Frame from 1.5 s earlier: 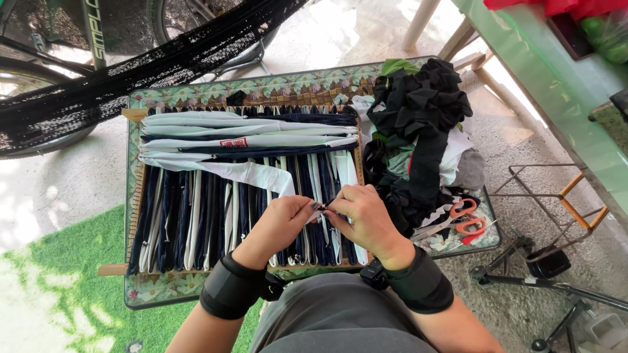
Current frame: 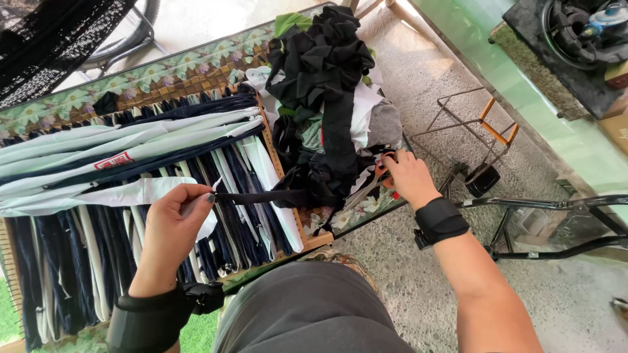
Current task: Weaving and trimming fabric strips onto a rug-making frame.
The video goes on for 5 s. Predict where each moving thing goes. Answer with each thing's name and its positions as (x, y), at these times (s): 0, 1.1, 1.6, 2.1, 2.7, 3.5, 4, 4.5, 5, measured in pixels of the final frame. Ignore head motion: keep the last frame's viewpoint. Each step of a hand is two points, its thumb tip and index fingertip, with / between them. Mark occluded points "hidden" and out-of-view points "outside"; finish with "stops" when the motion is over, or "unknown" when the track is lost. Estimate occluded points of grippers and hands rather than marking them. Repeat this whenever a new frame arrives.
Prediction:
orange-handled scissors: (375, 179) (375, 219) (333, 258) (353, 279) (312, 284) (266, 338) (305, 306) (407, 227) (401, 210)
plain white fabric strip: (132, 192) (137, 198) (156, 204) (167, 202) (145, 210) (137, 228) (149, 224) (86, 253) (91, 260)
narrow black fabric strip: (260, 197) (290, 195) (316, 223) (324, 235) (306, 237) (276, 246) (288, 242) (111, 216) (196, 220)
left hand: (209, 199)/(211, 195) (268, 191)/(273, 184) (316, 215)/(317, 213) (320, 234)/(321, 230) (297, 257)/(295, 258) (268, 234)/(266, 226) (281, 234)/(281, 223) (232, 227)/(232, 216) (227, 212)/(224, 199)
right hand: (395, 172)/(388, 160) (379, 229)/(371, 219) (332, 271)/(338, 257) (348, 283)/(349, 280) (308, 257)/(313, 253) (302, 287)/(303, 273) (320, 268)/(319, 265) (390, 216)/(386, 218) (387, 208)/(383, 209)

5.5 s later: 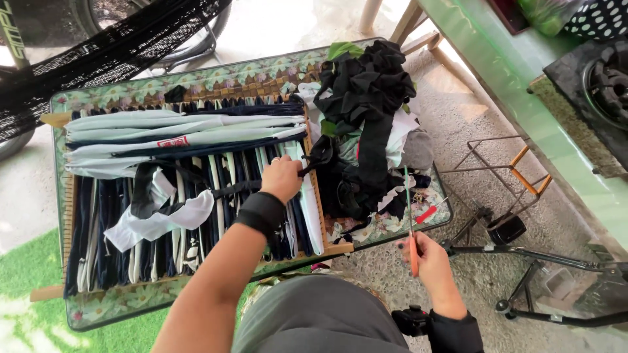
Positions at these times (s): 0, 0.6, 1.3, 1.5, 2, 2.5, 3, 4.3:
orange-handled scissors: (411, 227) (376, 203) (343, 197) (329, 190) (315, 199) (319, 210) (319, 210) hidden
narrow black fabric strip: (234, 188) (207, 225) (165, 204) (164, 196) (135, 194) (131, 194) (133, 195) (135, 216)
white printed fabric strip: (309, 95) (309, 95) (309, 95) (309, 95) (309, 95) (308, 112) (337, 116) (276, 220)
left hand: (299, 178)/(298, 172) (185, 212)/(182, 206) (254, 186)/(257, 181) (250, 176)/(253, 168) (200, 203)/(203, 194) (183, 212)/(186, 203) (219, 196)/(223, 188) (270, 185)/(270, 179)
right hand: (408, 245)/(402, 244) (384, 228)/(382, 228) (350, 220)/(360, 230) (341, 214)/(354, 223) (333, 226)/(344, 226) (320, 151)/(317, 148) (382, 140)/(382, 135) (292, 191)/(291, 184)

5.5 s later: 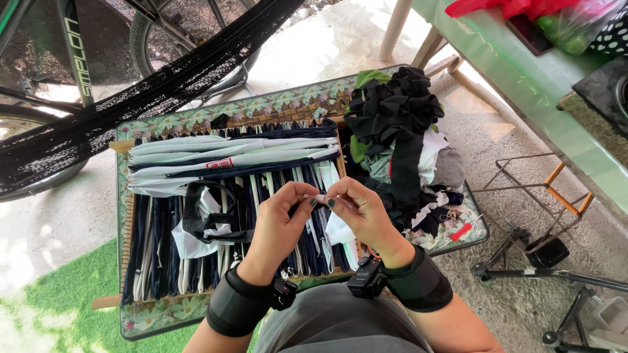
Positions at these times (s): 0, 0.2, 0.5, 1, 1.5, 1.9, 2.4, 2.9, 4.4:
white printed fabric strip: (339, 227) (337, 222) (334, 232) (321, 239) (313, 248) (313, 244) (309, 250) (314, 238) (317, 248)
left hand: (313, 200)/(315, 194) (310, 199)/(310, 196) (316, 209)/(311, 204) (307, 212)/(304, 211) (307, 206)/(299, 216) (294, 201)/(297, 216) (311, 233)/(317, 219) (312, 222)/(310, 217) (310, 219)/(312, 219)
right hand: (329, 203)/(331, 200) (326, 212)/(327, 201) (330, 203)/(328, 199) (317, 213)/(315, 205) (317, 226)/(314, 220) (320, 242)/(314, 238) (327, 215)/(325, 212) (320, 226)/(323, 214) (317, 229)/(318, 222)

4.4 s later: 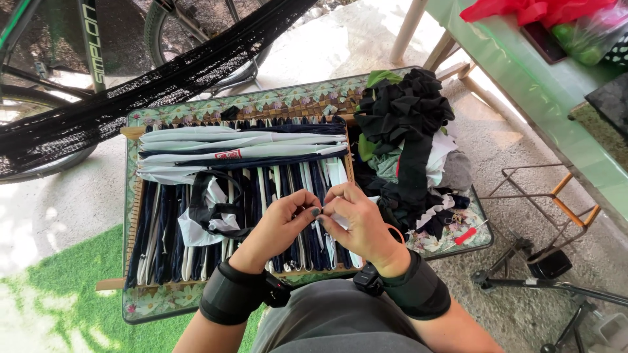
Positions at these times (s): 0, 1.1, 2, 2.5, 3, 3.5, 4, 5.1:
orange-handled scissors: (392, 231) (392, 231) (392, 231) (392, 231) (392, 231) (403, 218) (454, 242) (477, 228)
narrow black fabric strip: (204, 214) (207, 208) (208, 204) (199, 198) (213, 194) (242, 201) (250, 208) (294, 213)
white printed fabric strip: (339, 224) (341, 218) (307, 222) (315, 211) (343, 201) (371, 201) (402, 197) (407, 214)
left hand: (317, 210)/(320, 211) (318, 211)/(316, 215) (266, 232)/(266, 220) (251, 226)/(253, 218) (300, 202)/(298, 196) (344, 202)/(347, 196) (358, 179)/(357, 175) (409, 191)/(408, 183)
right hand: (325, 220)/(326, 213) (323, 226)/(330, 216) (309, 204)/(307, 196) (372, 179)/(373, 176) (427, 212)/(435, 213) (395, 241)/(403, 231) (436, 267)/(430, 258) (428, 248)/(430, 243)

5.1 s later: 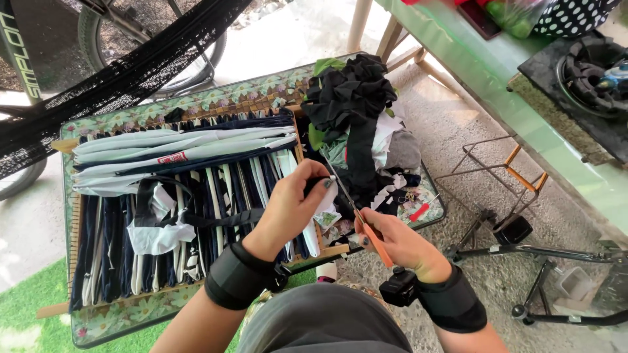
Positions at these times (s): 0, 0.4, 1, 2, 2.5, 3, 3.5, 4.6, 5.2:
orange-handled scissors: (359, 216) (366, 214) (363, 172) (348, 171) (348, 167) (346, 193) (327, 201) (373, 185) (341, 213)
narrow black fabric strip: (201, 221) (205, 221) (208, 218) (206, 216) (203, 217) (201, 219) (195, 218) (87, 235) (100, 238)
white printed fabric strip: (326, 208) (333, 204) (330, 211) (323, 210) (325, 207) (316, 210) (308, 210) (170, 218) (181, 227)
left hand: (325, 184)/(324, 176) (336, 183)/(332, 175) (332, 191)/(332, 194) (326, 192)/(324, 188) (324, 196)/(322, 188) (311, 179)/(304, 179) (309, 176)/(303, 178) outside (273, 212)/(278, 206)
right hand: (357, 240)/(360, 234) (361, 233)/(361, 233) (343, 207)/(346, 196) (334, 206)/(339, 201) (335, 198)/(337, 197) (336, 222)/(336, 211) (327, 231)/(329, 224) (370, 202)/(373, 208) (346, 225)/(357, 236)

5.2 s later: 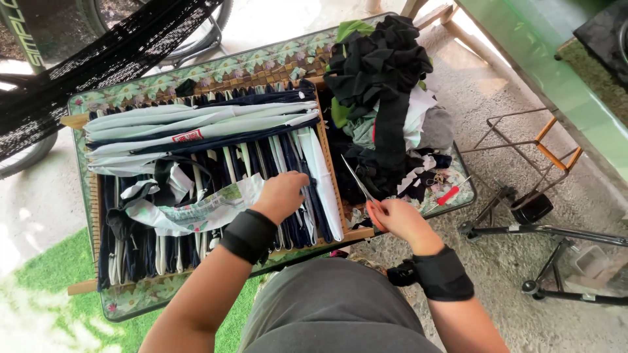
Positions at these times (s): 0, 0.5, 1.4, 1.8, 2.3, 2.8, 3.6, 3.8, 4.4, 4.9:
orange-handled scissors: (367, 195) (353, 182) stops
white printed fabric strip: (204, 211) (206, 207) (153, 200) (178, 210) (183, 215) (188, 217) (184, 217) (177, 218) (181, 215) (231, 207)
wide black fabric strip: (391, 129) (396, 120) (447, 186) (404, 146) (329, 210) (325, 223) (299, 202) (288, 197) (313, 204) (281, 169)
left hand: (297, 194)/(301, 187) (287, 194)/(289, 196) (233, 168)/(235, 152) (297, 184)/(293, 160) (293, 182)/(295, 183) (299, 195)/(300, 196) (285, 177)/(287, 185) (275, 173)/(280, 179) (301, 201)/(303, 181) (177, 175)/(179, 160)
right hand: (372, 207)/(382, 219) (389, 154)/(402, 146) outside/(627, 186) (360, 143)/(334, 165) (325, 173)/(312, 165) (316, 190)/(312, 176) (297, 209)/(303, 184) (307, 201)/(302, 186) (322, 161)/(311, 150) (416, 184)/(415, 180)

